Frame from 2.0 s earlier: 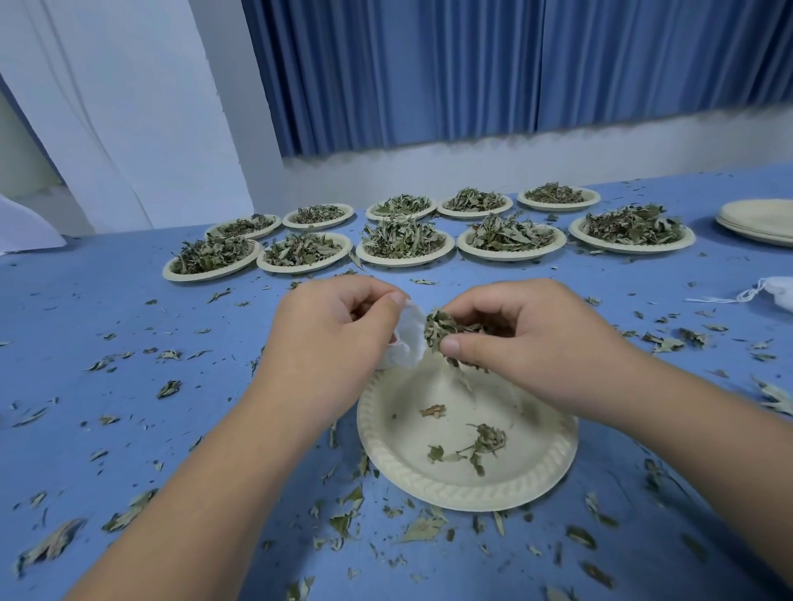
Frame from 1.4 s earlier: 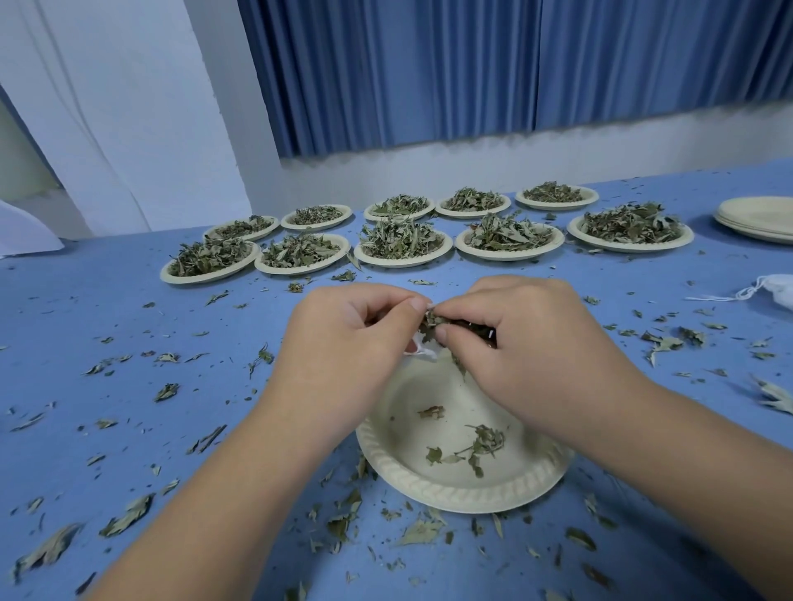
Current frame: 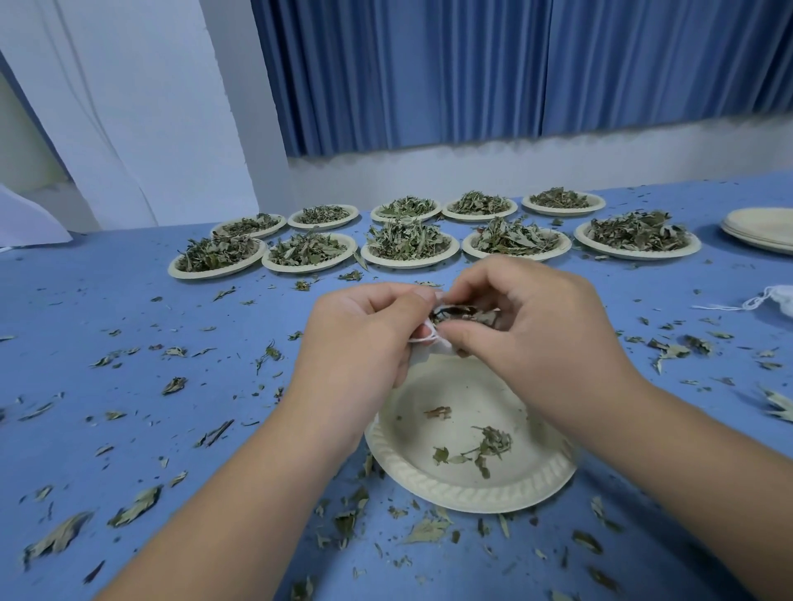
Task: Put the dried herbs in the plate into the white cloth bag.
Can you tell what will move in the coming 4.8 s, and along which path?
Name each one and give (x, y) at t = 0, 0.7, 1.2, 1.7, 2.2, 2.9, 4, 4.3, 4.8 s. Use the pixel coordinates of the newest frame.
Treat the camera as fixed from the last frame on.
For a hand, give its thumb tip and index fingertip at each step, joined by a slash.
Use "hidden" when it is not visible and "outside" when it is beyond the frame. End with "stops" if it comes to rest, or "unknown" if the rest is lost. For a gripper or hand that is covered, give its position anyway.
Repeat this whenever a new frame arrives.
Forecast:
white cloth drawstring bag: (430, 340) (436, 345) (442, 318) (427, 324) (396, 307) (407, 301) (405, 314) (403, 308) (404, 317)
left hand: (427, 294)/(447, 301) (431, 300)/(449, 308) (425, 289)/(448, 298) (413, 288)/(432, 307) (371, 269)/(393, 278) (385, 265)/(410, 272) (384, 272)/(402, 290) (383, 280)/(404, 290) (380, 274)/(402, 282)
right hand: (434, 330)/(441, 309) (440, 326)/(436, 321) (428, 320)/(439, 277) (430, 320)/(410, 319) (450, 330)/(427, 293) (392, 299)/(396, 271) (400, 304)/(393, 299) (415, 328)/(392, 311) (394, 304)/(386, 296)

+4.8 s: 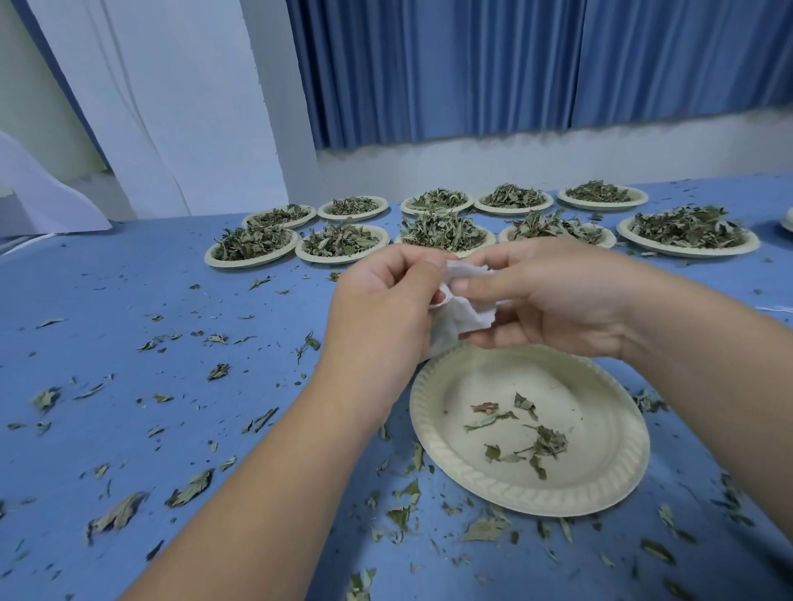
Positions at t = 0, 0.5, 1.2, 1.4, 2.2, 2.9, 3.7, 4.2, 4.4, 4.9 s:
white cloth drawstring bag: (457, 310) (471, 319) (440, 297) (426, 292) (428, 297) (433, 302) (439, 304) (458, 316) (453, 318) (436, 326)
dried herb scraps: (532, 439) (532, 439) (532, 439) (530, 433) (513, 411) (500, 437) (494, 465) (521, 322) (491, 295) (447, 274)
left hand: (434, 264)/(461, 274) (468, 272)/(484, 295) (411, 248)/(431, 268) (396, 241)/(416, 259) (401, 247)/(418, 266) (410, 251)/(426, 271) (414, 253)/(431, 273) (444, 263)/(462, 282) (439, 259)/(462, 270) (433, 262)/(457, 267)
right hand: (447, 297)/(436, 288) (458, 312)/(455, 305) (529, 474)/(522, 397) (513, 458)/(486, 402) (501, 408)/(488, 411) (483, 461)/(439, 426) (490, 439)/(480, 456) (509, 325)/(503, 324) (481, 291)/(478, 286) (446, 294)/(438, 286)

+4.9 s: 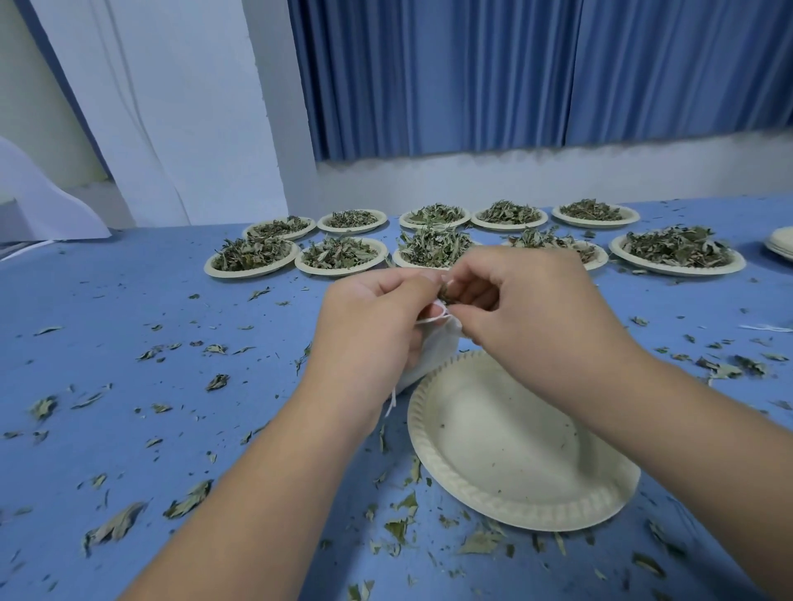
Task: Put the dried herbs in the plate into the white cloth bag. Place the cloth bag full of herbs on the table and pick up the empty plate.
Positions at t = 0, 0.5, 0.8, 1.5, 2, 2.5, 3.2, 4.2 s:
white cloth drawstring bag: (435, 341) (431, 338) (430, 325) (442, 316) (448, 307) (471, 319) (488, 320) outside
left hand: (433, 279)/(455, 284) (427, 278)/(450, 279) (410, 270)/(434, 272) (422, 264)/(449, 265) (432, 271)/(461, 274) (460, 275)/(473, 296) (484, 280)/(506, 294) outside
right hand: (445, 310)/(437, 302) (448, 300)/(429, 310) (446, 294)/(427, 293) (434, 293)/(450, 273) (442, 294)/(430, 300) (457, 305)/(460, 300) (472, 303)/(471, 305) outside

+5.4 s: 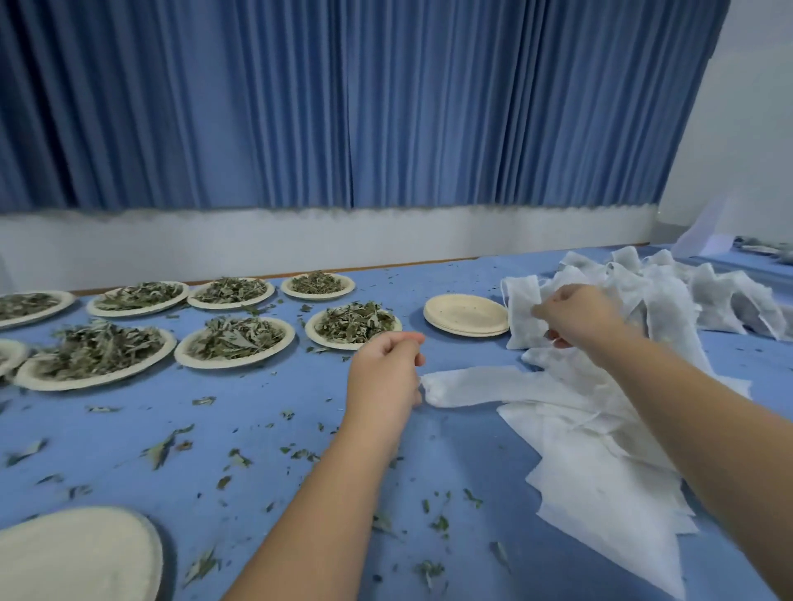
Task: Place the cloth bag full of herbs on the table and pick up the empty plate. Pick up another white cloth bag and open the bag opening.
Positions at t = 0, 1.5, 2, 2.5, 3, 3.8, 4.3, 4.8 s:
beige paper plate: (68, 568) (378, 308) (464, 302) (461, 314) stops
white cloth drawstring bag: (610, 514) (610, 514) (610, 514) (610, 514) (618, 554) (502, 488) (317, 461) (215, 472)
left hand: (410, 347)/(428, 338) (338, 345)/(337, 347) (446, 314)/(446, 318) (440, 326)/(446, 337) (438, 465)/(458, 473) (281, 446)/(289, 403) (234, 469)/(269, 478) (143, 424)/(175, 450)
right hand: (538, 311)/(546, 316) (507, 356)/(504, 362) (510, 354)/(506, 358) (505, 357)/(501, 362) (539, 474)/(576, 497) (454, 353)/(459, 394) (375, 359)/(359, 383) (383, 352)/(385, 354)

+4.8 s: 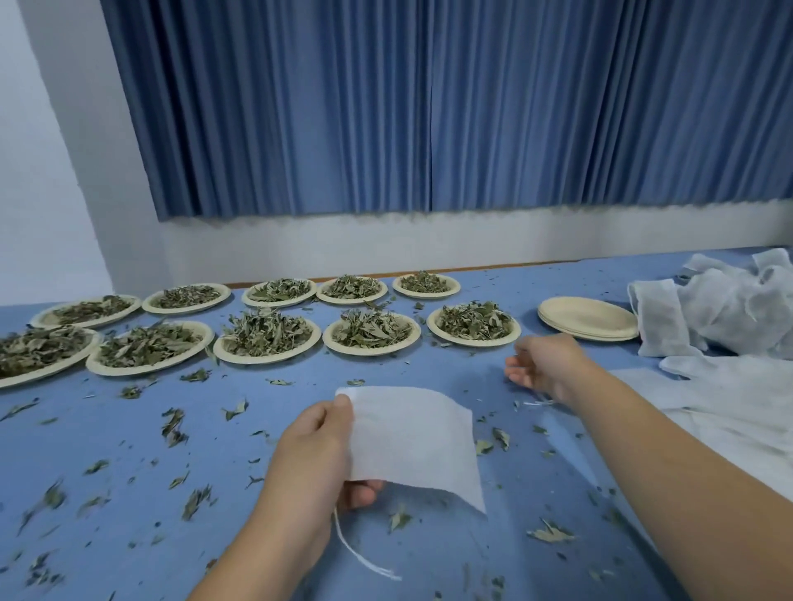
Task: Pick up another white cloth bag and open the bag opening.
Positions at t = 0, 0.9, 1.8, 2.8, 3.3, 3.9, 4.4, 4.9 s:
white cloth drawstring bag: (411, 440) (368, 432) (248, 374) (299, 408) (305, 392) (301, 377) (323, 424) (314, 391)
paper plate of dried herbs: (473, 326) (471, 330) (383, 542) (380, 562) stops
left hand: (345, 394)/(367, 419) (302, 400)/(315, 417) (188, 352)/(216, 371) (305, 386)/(297, 410) (267, 401)/(265, 398) (251, 390)/(271, 374) (298, 404)/(312, 405) (270, 384)/(291, 382)
right hand: (516, 350)/(515, 352) (508, 338)/(512, 338) (451, 485)/(442, 488) (310, 385)/(302, 369) (327, 387)/(305, 371) (313, 377)/(292, 332) (336, 425)/(338, 436) (321, 453)/(337, 419)

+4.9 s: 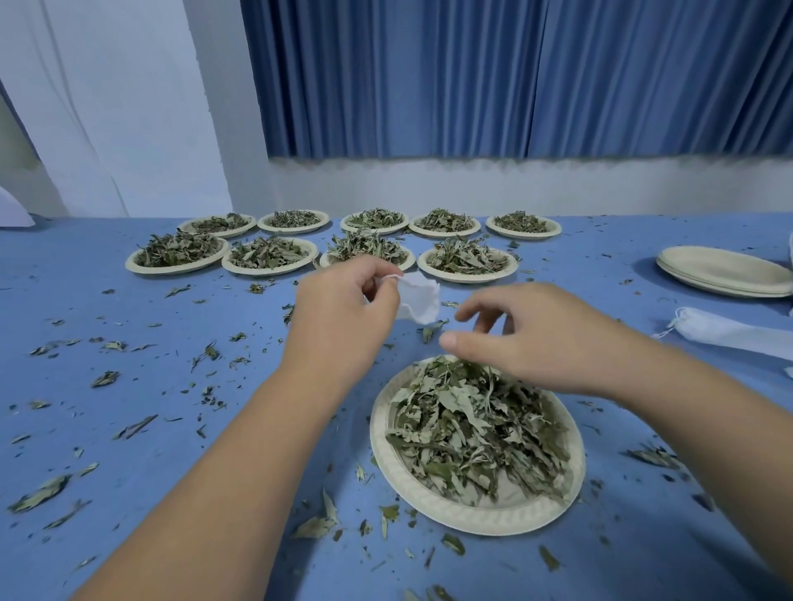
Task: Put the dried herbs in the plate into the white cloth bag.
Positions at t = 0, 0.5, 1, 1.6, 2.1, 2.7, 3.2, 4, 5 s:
white cloth drawstring bag: (418, 297) (422, 316) (423, 320) (423, 322) (446, 322) (451, 325) (447, 321) (456, 325) (460, 315)
clump of dried herbs: hidden (473, 384) (479, 384) (488, 358) (475, 344) (471, 345) (459, 344) (465, 342) (472, 340)
left hand: (388, 275)/(406, 276) (395, 290)/(410, 297) (397, 293)/(413, 302) (399, 294)/(415, 303) (430, 310)/(445, 321) (447, 316)/(462, 334) (437, 310)/(455, 322) (449, 314)/(463, 331) (457, 311)/(474, 323)
right hand: (437, 333)/(445, 317) (432, 400)/(435, 361) (439, 395)/(443, 371) (477, 353)/(480, 350) (461, 344)/(469, 344) (448, 346)/(441, 318) (450, 343)/(431, 319) (452, 340)/(456, 319) (460, 331)/(464, 326)

